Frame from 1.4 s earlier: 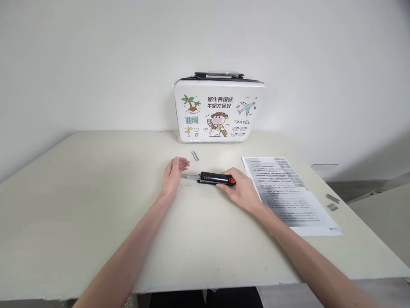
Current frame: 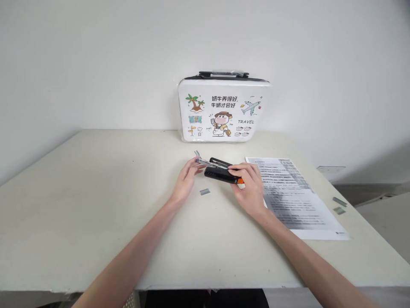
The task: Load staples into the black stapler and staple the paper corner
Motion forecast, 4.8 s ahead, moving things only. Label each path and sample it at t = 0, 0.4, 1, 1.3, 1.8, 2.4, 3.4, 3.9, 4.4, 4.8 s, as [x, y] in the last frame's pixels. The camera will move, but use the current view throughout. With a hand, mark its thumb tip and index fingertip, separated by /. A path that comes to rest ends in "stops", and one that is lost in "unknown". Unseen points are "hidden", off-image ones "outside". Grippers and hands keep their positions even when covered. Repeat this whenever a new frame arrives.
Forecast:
black stapler with orange button: [224, 173] [225, 172] [206, 170] [194, 165] [196, 160] stops
printed paper sheets: [291, 195] [291, 195] [291, 195] [291, 195] [291, 195] [291, 195] [291, 189] [279, 207] [221, 249] [191, 233]
short strip of staples: [205, 192] [205, 192] [205, 192] [205, 192] [213, 202] hidden [331, 195] stops
left hand: [199, 167]/[202, 159] [207, 184]/[215, 168] [181, 166]/[181, 160] [173, 164]/[171, 159] [169, 160]/[170, 157] [178, 162]/[182, 159] [181, 163]/[185, 160] [189, 166]/[194, 164] [212, 180]/[215, 179] [213, 186]/[214, 181]
right hand: [235, 179]/[228, 175] [230, 177]/[230, 173] [207, 173]/[209, 167] [199, 170]/[202, 158] [220, 204]/[218, 203] [324, 186]/[321, 185] [298, 205]/[298, 190] [284, 224]/[283, 204] [224, 276]/[231, 239] [195, 258]/[203, 233]

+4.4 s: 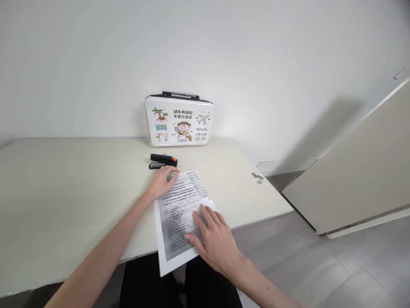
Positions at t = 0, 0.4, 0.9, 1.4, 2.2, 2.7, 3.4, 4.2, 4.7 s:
black stapler with orange button: [163, 161] [163, 161] [163, 161] [187, 164] [200, 164] [199, 165] [200, 168] [200, 172] [202, 171]
printed paper sheets: [184, 216] [161, 212] [168, 211] [167, 209] [164, 207] [163, 208] [163, 208] [156, 208] [152, 204]
left hand: [177, 174]/[179, 174] [178, 180]/[179, 177] [180, 183]/[179, 178] [182, 185]/[185, 176] [183, 188]/[179, 174] [185, 192]/[179, 174] [178, 182]/[179, 174] [175, 182]/[172, 173] [172, 179]/[172, 172]
right hand: [187, 236]/[193, 213] [165, 229]/[171, 213] [172, 167]/[175, 156] [190, 166]/[190, 162] [202, 168]/[203, 167] [201, 169]/[203, 168] [202, 171]/[203, 171] [204, 175]/[204, 175] [204, 175]/[205, 175]

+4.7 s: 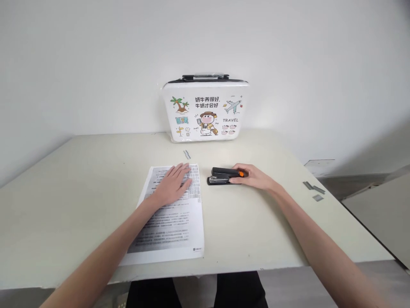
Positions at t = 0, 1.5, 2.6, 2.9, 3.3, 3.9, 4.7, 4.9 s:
printed paper sheets: [168, 210] [159, 206] stops
silver strip of staples: [188, 157] [188, 157] [188, 157] [188, 157] [190, 154] [199, 162] [201, 180] [202, 182]
left hand: [191, 180]/[192, 170] [212, 187]/[209, 183] [200, 189]/[198, 186] [184, 163]/[189, 161] [189, 156]/[190, 157] [201, 162]/[200, 167] [202, 181]/[204, 180] [203, 184]/[204, 183]
right hand: [231, 181]/[232, 178] [231, 164]/[230, 174] [225, 187]/[226, 181] stops

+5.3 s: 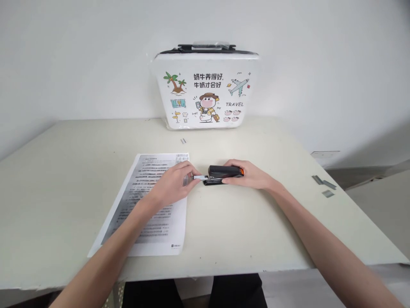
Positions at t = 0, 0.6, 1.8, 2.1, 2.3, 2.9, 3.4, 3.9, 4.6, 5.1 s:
black stapler with orange button: [224, 175] [224, 175] [225, 185] [224, 185] [224, 184] [224, 183] [224, 185] [225, 181] [221, 183] [222, 186]
small strip of staples: [183, 140] [183, 140] [183, 140] [183, 140] [183, 140] [185, 146] [188, 152] [193, 171] [173, 146] [171, 148]
left hand: [199, 179]/[199, 179] [197, 183]/[196, 183] [215, 192]/[205, 193] [204, 190]/[198, 182] [187, 156]/[183, 152] [187, 139]/[186, 138] [188, 152]/[190, 156] [191, 176]/[192, 174] [172, 146]/[172, 145] [173, 194]/[176, 180]
right hand: [224, 182]/[225, 175] [225, 182]/[227, 176] [228, 194]/[225, 185] [227, 194]/[224, 183] [228, 193]/[224, 182] [228, 191]/[224, 181] [228, 193]/[225, 183] [226, 189]/[226, 179] [223, 191]/[223, 182] [224, 193]/[224, 184]

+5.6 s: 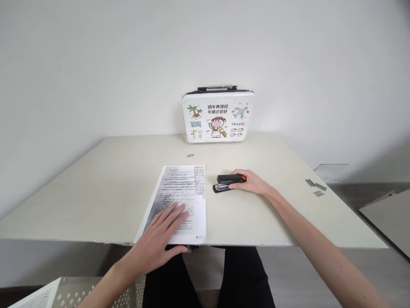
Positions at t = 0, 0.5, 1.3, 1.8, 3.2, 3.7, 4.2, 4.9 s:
black stapler with orange button: [229, 182] [239, 190] [229, 195] [229, 196] [242, 188] [249, 197] [265, 198] [267, 197]
printed paper sheets: [177, 203] [195, 207] [203, 206] [204, 209] [207, 210] [195, 208] [196, 205] [213, 191]
left hand: [183, 244]/[189, 213] [190, 240]/[217, 224] [232, 207]/[232, 180] [230, 206]/[228, 182] [231, 205]/[227, 184] [222, 205]/[221, 184] [181, 222]/[184, 197] [194, 207]/[196, 188]
right hand: [230, 187]/[232, 182] [236, 196]/[236, 190] [218, 178]/[215, 178] [219, 180]/[217, 179] [216, 184]/[215, 174] [247, 200]/[246, 193] [269, 203]/[270, 196] [272, 202]/[271, 195]

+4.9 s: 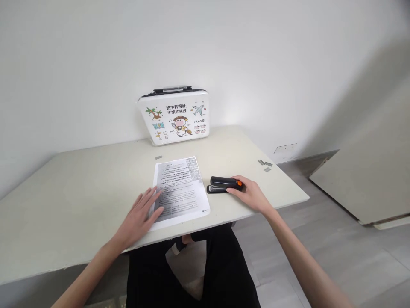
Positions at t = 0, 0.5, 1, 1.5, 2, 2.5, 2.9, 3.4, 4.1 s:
black stapler with orange button: [225, 185] [229, 184] [232, 177] [234, 173] [227, 174] [180, 172] [179, 175] [180, 175] [174, 176]
printed paper sheets: [179, 190] [182, 189] [216, 169] [228, 167] [237, 170] stops
left hand: [162, 210]/[164, 191] [160, 222]/[164, 201] [201, 190]/[202, 180] [217, 190]/[215, 177] [201, 184]/[200, 172] [154, 166]/[156, 165] [155, 167]/[156, 166] [152, 164]/[160, 169] [158, 168]/[168, 171]
right hand: [228, 188]/[229, 182] [231, 188]/[232, 183] [236, 180]/[237, 175] [237, 178]/[239, 173] [229, 177]/[231, 172] [181, 175]/[184, 170] [189, 166]/[187, 172] [183, 177]/[184, 173] [183, 178]/[176, 183]

